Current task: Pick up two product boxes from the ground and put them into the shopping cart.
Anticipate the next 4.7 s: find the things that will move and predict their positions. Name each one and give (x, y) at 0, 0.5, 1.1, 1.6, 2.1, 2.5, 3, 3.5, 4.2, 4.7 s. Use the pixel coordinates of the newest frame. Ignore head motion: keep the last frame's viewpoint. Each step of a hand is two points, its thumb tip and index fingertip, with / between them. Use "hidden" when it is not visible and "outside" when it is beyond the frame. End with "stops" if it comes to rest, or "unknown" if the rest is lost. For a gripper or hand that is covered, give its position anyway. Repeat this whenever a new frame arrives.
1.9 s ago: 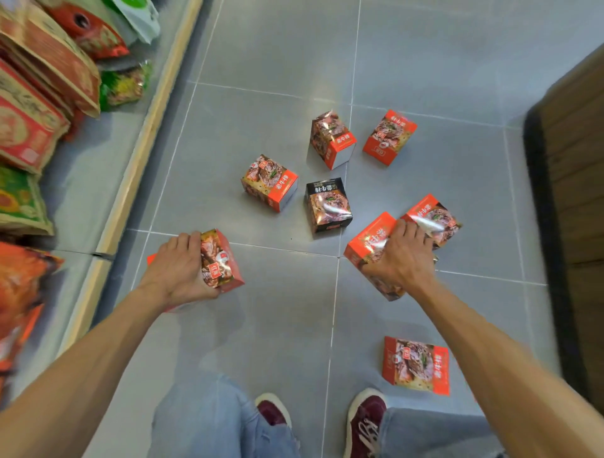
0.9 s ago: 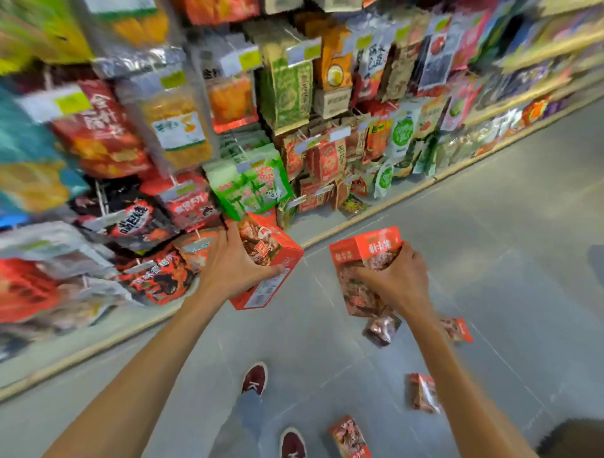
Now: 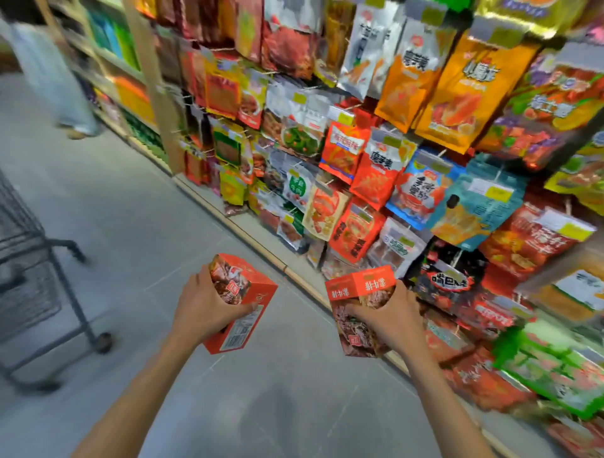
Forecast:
red snack box: (241, 300) outside outside outside outside outside outside outside outside outside
red snack box: (361, 310) (154, 259) (22, 221) outside outside outside outside outside outside outside
left hand: (258, 303)/(217, 270) (30, 313)/outside outside outside outside outside outside outside outside outside
right hand: (343, 306)/(383, 284) (128, 261)/(175, 238) outside/(30, 205) outside outside outside outside outside outside outside

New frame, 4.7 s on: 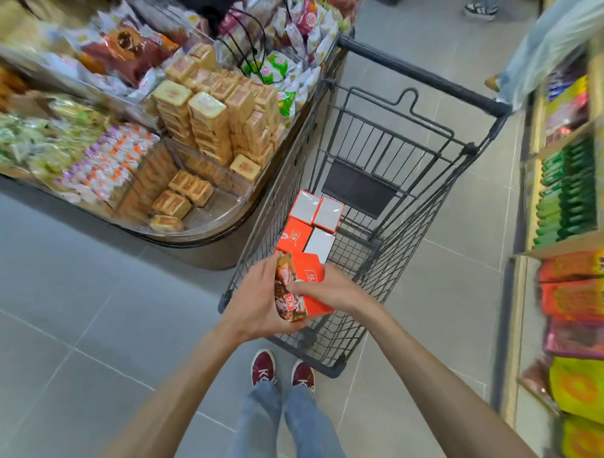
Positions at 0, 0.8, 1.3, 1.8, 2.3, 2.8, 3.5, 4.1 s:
red snack box: (302, 286) (321, 284) (304, 277) (303, 278) (322, 285) hidden hidden hidden
left hand: (309, 321)/(285, 252) (261, 247)/(248, 233) (257, 241)/(254, 243) (261, 248)/(254, 246) (346, 233)/(342, 213) (530, 314)/(548, 287) outside unknown
right hand: (287, 288)/(294, 273) (309, 283)/(341, 283) (289, 276)/(324, 282) (299, 274)/(312, 282) (405, 269)/(410, 269) outside unknown

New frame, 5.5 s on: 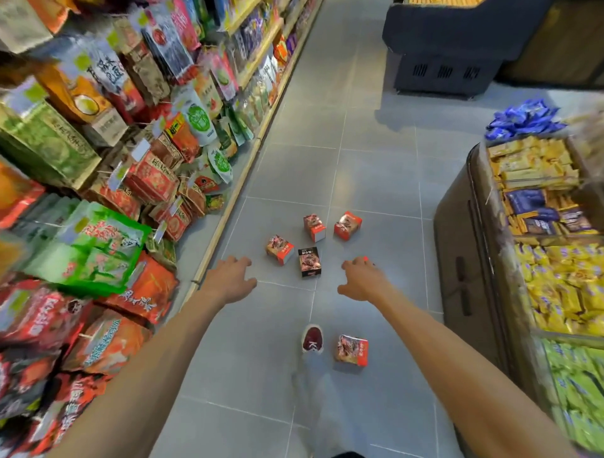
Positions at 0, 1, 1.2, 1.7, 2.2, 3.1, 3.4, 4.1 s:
red snack box: (279, 248) (279, 248) (279, 248) (280, 249) (280, 251) (268, 212) (228, 180) (85, 216)
black snack box: (310, 262) (310, 262) (310, 262) (308, 258) (310, 260) (312, 219) (289, 172) (185, 156)
left hand: (255, 279)/(249, 261) (271, 227)/(273, 222) (272, 240)/(274, 234) (271, 259)/(284, 241) (275, 258)/(286, 242) (279, 213)/(267, 201) (242, 170)/(218, 163) (111, 196)/(55, 209)
right hand: (338, 287)/(346, 266) (304, 235)/(314, 232) (302, 247)/(312, 245) (296, 261)/(318, 256) (298, 262)/(320, 255) (297, 219)/(321, 210) (272, 167)/(301, 157) (171, 157)/(190, 126)

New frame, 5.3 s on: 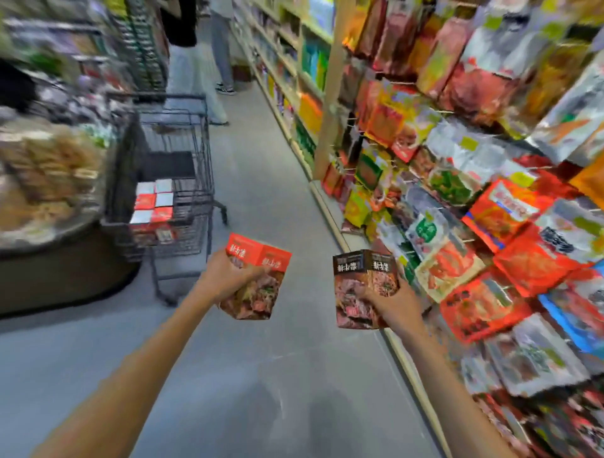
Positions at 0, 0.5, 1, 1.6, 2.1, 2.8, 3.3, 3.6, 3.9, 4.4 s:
red snack box: (254, 277) (158, 249) (143, 196) (119, 162) (126, 152) (146, 159) (150, 164) (151, 169) stops
black snack box: (364, 288) (262, 228) (223, 184) (181, 157) (171, 148) (177, 166) (183, 176) (181, 183) stops
left hand: (267, 273)/(253, 265) (172, 243)/(157, 237) (152, 192)/(139, 184) (128, 161)/(113, 154) (132, 152)/(121, 147) (152, 158)/(141, 157) (154, 160)/(145, 165) (155, 165)/(144, 169) (156, 165)/(146, 169) (160, 168)/(148, 163)
right hand: (356, 295)/(371, 290) (254, 232)/(269, 222) (220, 189)/(228, 179) (179, 161)/(195, 153) (173, 156)/(185, 145) (177, 173)/(191, 166) (187, 185)/(198, 178) (184, 192)/(193, 182) (187, 195)/(195, 185) (181, 173)/(187, 178)

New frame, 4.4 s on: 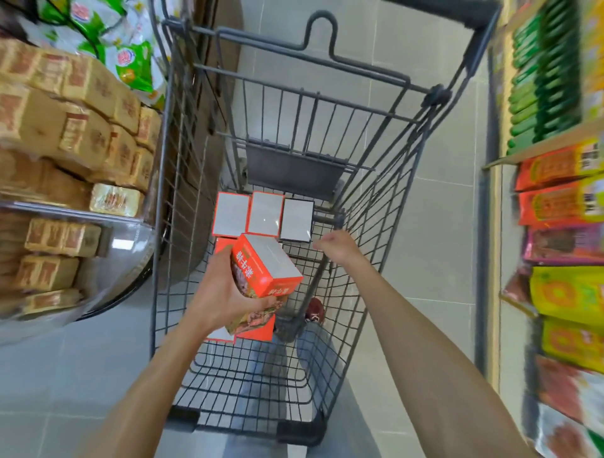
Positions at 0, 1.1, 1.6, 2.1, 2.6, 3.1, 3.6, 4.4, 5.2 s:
red snack box: (263, 281) (321, 288) (339, 223) (333, 224) (328, 224) (326, 228) (326, 228) hidden hidden
left hand: (277, 303)/(248, 247) (273, 300)/(238, 239) (191, 236)/(151, 206) (185, 232)/(153, 203) (185, 232)/(151, 202) (210, 238)/(163, 203) (301, 242)/(294, 194) outside outside
right hand: (311, 245)/(318, 251) (320, 284)/(331, 285) (315, 229)/(361, 213) (312, 220)/(350, 219) (312, 223)/(343, 219) (319, 223)/(338, 214) (402, 275)/(419, 259) outside outside

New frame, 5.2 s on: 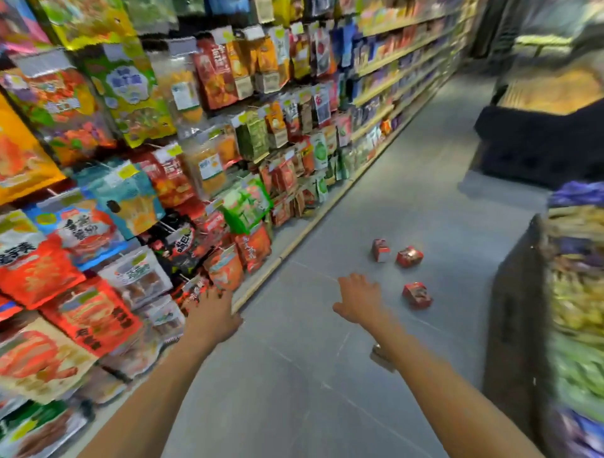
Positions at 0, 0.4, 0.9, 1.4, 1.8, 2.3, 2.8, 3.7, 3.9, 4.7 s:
red snack box: (380, 250) (380, 250) (380, 250) (380, 250) (380, 250) (380, 250) (380, 250) (381, 251) (382, 250) (385, 160)
red snack box: (409, 257) (409, 257) (409, 257) (409, 257) (409, 257) (409, 257) (409, 257) (410, 255) (410, 253) (420, 164)
left hand: (240, 315)/(228, 295) (313, 248)/(307, 236) (333, 199)/(329, 193) (363, 170)/(361, 166) (381, 169)/(381, 166) (390, 178)/(394, 178) (383, 220)/(385, 222) (377, 248)/(385, 247) (376, 247)/(385, 245) (385, 163)/(380, 157)
right hand: (335, 304)/(342, 285) (382, 264)/(392, 251) (393, 214)/(403, 209) (408, 186)/(416, 183) (412, 180)/(422, 181) (414, 188)/(425, 190) (408, 223)/(417, 229) (401, 250)/(419, 259) (402, 247)/(418, 256) (410, 161)/(432, 162)

